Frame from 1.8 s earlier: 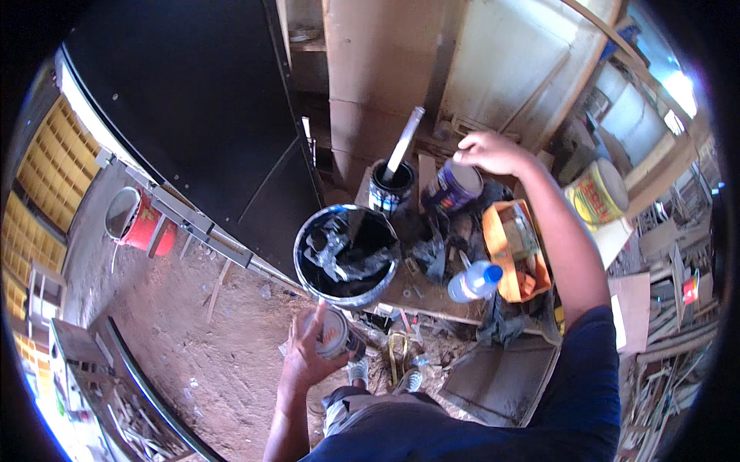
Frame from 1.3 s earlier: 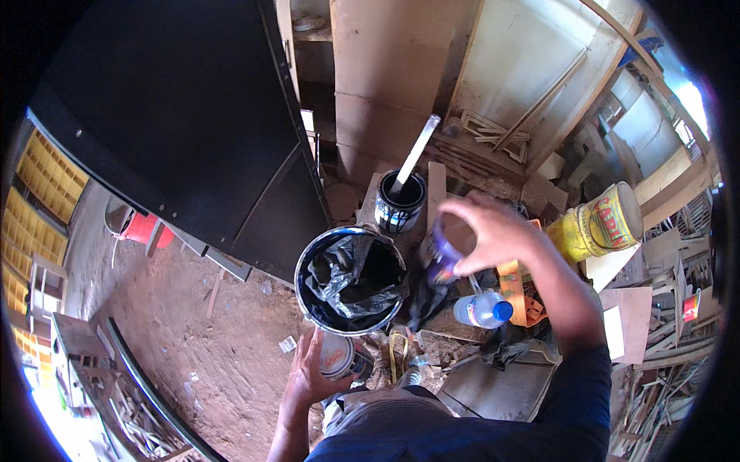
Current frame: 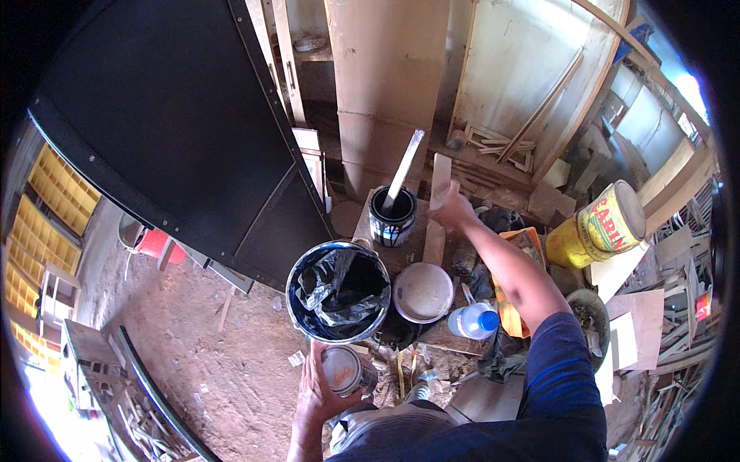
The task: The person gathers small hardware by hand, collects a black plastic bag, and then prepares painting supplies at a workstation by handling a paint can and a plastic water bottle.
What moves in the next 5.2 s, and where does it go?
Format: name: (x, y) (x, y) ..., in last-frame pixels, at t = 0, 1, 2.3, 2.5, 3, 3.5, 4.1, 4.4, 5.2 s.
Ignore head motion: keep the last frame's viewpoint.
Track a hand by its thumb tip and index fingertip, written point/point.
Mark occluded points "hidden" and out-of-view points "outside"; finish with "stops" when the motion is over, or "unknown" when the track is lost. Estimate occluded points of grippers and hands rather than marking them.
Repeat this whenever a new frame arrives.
small paint can with grey lid: (346, 371) (372, 373) (336, 379) (336, 368) (339, 365) (342, 365) (336, 366) stops
purple paint can: (422, 293) (422, 293) (427, 289) (423, 275) (444, 213) (462, 251) stops
short flat wood strip: (438, 208) outside hidden hidden hidden hidden hidden hidden hidden
black plastic bag: (401, 329) (401, 329) (401, 329) (401, 329) (401, 329) (409, 313) (415, 299) (431, 295) (439, 330)
left hand: (363, 393)/(318, 340) (367, 386)/(348, 335) (349, 392)/(298, 346) (349, 383)/(300, 333) (351, 384)/(309, 327) (354, 384)/(310, 327) (347, 383)/(309, 324) (346, 383)/(310, 323) (341, 386)/(309, 326)
right hand: (427, 215)/(451, 185) outside (440, 310)/(449, 246) (433, 307)/(418, 237) (444, 225)/(441, 172) (395, 318)/(350, 294) (417, 277)/(413, 263) (459, 222)/(466, 212) (404, 311)/(411, 282)

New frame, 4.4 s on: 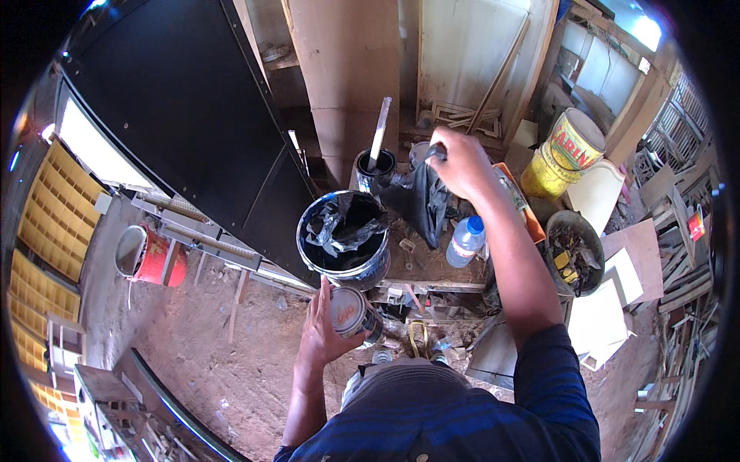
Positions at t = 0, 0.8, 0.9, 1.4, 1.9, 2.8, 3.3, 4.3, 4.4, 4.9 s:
small paint can with grey lid: (353, 315) (350, 318) (350, 317) (339, 315) (346, 314) (374, 297) (435, 264) (439, 233) stops
black plastic bag: (421, 199) (432, 206) (432, 206) (425, 156) (519, 198) (482, 183) stops
plastic water bottle with blue cap: (466, 241) (466, 241) (466, 241) (466, 241) (466, 241) (466, 241) (494, 237) (480, 239) (479, 244) (479, 244)
left hand: (364, 333)/(321, 276) (360, 338)/(320, 280) (361, 338)/(321, 281) (346, 334)/(309, 277) (353, 333)/(315, 275) (379, 321)/(368, 259) (440, 287)/(436, 238) (442, 285)/(441, 246) (427, 319)/(419, 288) (268, 383)/(282, 363)
right hand: (433, 156)/(437, 148) (404, 249)/(404, 218) (408, 225)/(397, 199) (448, 143)/(448, 138) (536, 190)/(536, 185) (406, 252)/(407, 226) (487, 243)/(507, 215) (473, 248)/(500, 203) (487, 247)/(524, 209) (284, 384)/(274, 376)

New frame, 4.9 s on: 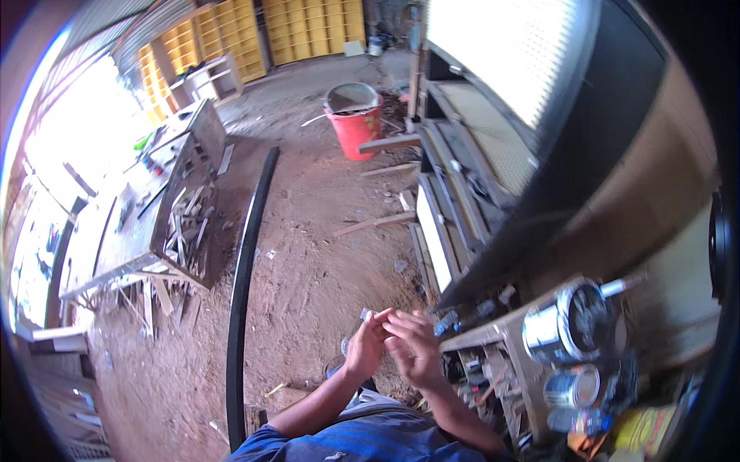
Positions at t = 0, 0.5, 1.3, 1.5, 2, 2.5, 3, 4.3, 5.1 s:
long black painted plank: (242, 289) (242, 289) (253, 259) (260, 272) (240, 279) (239, 303) (233, 315) (234, 339) (235, 371)
left hand: (367, 315)/(393, 317) (294, 232)/(301, 234) (279, 258)/(258, 260) (282, 257)/(265, 258) (291, 234)/(275, 233) (281, 258)/(275, 280) (260, 271)/(269, 279) (260, 272)/(284, 295) (262, 286)/(281, 311)
right hand: (392, 340)/(394, 325) (356, 243)/(362, 248) (285, 206)/(271, 198) (289, 154)/(293, 152) (290, 215)/(289, 221) (287, 211)/(287, 215) (285, 212)/(275, 212) (285, 214)/(274, 220) (285, 240)/(266, 252)

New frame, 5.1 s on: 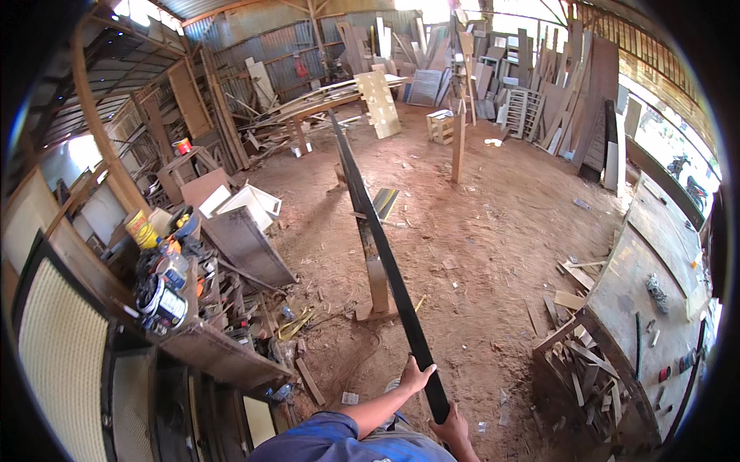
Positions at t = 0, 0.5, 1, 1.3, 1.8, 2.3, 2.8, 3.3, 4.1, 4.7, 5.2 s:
long black painted plank: (387, 263) (396, 300) (399, 317) (397, 315) (415, 345) (449, 404) (467, 286) hidden hidden hidden hidden
left hand: (434, 366)/(410, 354) (401, 302)/(396, 308) (400, 283)/(398, 298) (401, 281)/(390, 296) (435, 334)/(435, 317) outside outside outside unknown
right hand: (429, 423)/(451, 404) (405, 367)/(422, 358) (402, 366)/(419, 360) (410, 376)/(423, 386) (452, 454)/outside outside outside unknown

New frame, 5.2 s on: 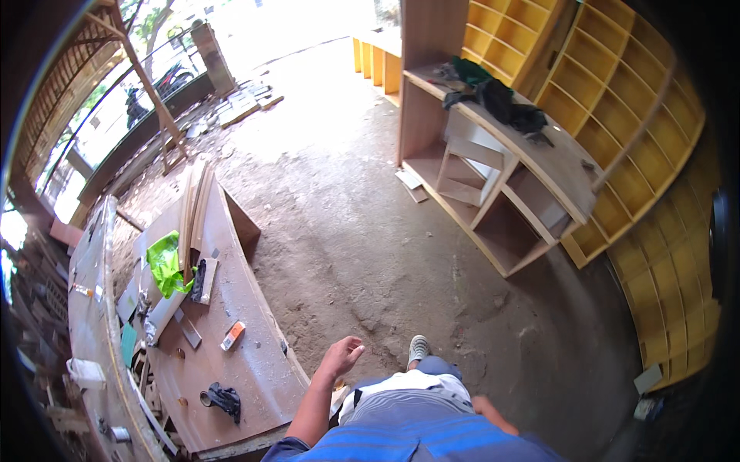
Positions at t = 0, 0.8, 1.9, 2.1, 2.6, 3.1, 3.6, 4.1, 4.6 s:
bundle of brown wooden boards: (201, 214) (201, 214) (201, 214) (193, 231) (187, 210) (196, 216) (215, 216) (210, 225) (218, 234)
light brown wooden plank: (187, 217) (187, 217) (187, 217) (187, 217) (187, 217) (185, 228) (190, 213) (186, 210) (226, 225)
left hand: (358, 349)/(353, 343) (274, 263)/(270, 269) (219, 221)/(222, 227) (222, 225)/(225, 229) (202, 194)/(204, 204) (202, 219)/(198, 222) (221, 224)/(217, 227) (218, 230)/(213, 237) (254, 235)/(226, 243)
right hand: (457, 406)/(458, 406) (373, 216)/(375, 217) (210, 210)/(194, 215) (210, 215)/(198, 220) (206, 180)/(201, 194) (197, 219)/(181, 229) (193, 195)/(196, 201) (195, 178)/(193, 192) (222, 195)/(222, 214)

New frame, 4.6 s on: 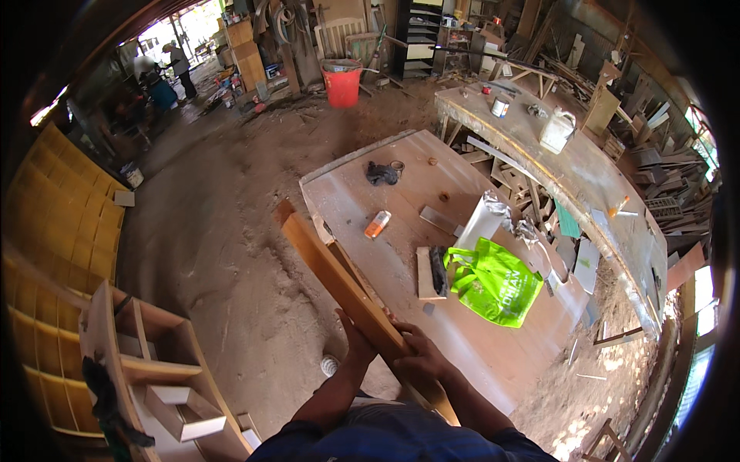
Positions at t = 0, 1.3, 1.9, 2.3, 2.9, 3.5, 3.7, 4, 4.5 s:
bundle of brown wooden boards: (358, 286) (194, 160) (216, 98) (239, 73) (299, 50) (370, 48) (395, 55) (428, 70) (474, 92)
light brown wooden plank: (364, 312) (204, 182) (222, 117) (244, 89) (293, 60) (361, 58) (384, 65) (418, 75) (461, 94)
left hand: (333, 312)/(375, 304) (192, 175)/(202, 172) (215, 107)/(224, 108) (238, 81)/(246, 83) (290, 51)/(301, 53) (361, 45)/(372, 51) (388, 49)/(397, 57) (425, 61)/(432, 71) (460, 82)/(462, 95)
right hand: (395, 365)/(392, 341) (231, 200)/(233, 195) (234, 136)/(242, 134) (253, 103)/(260, 101) (291, 73)/(305, 73) (342, 81)/(360, 82) (365, 82)/(382, 85) (399, 82)/(414, 91) (446, 90)/(457, 102)

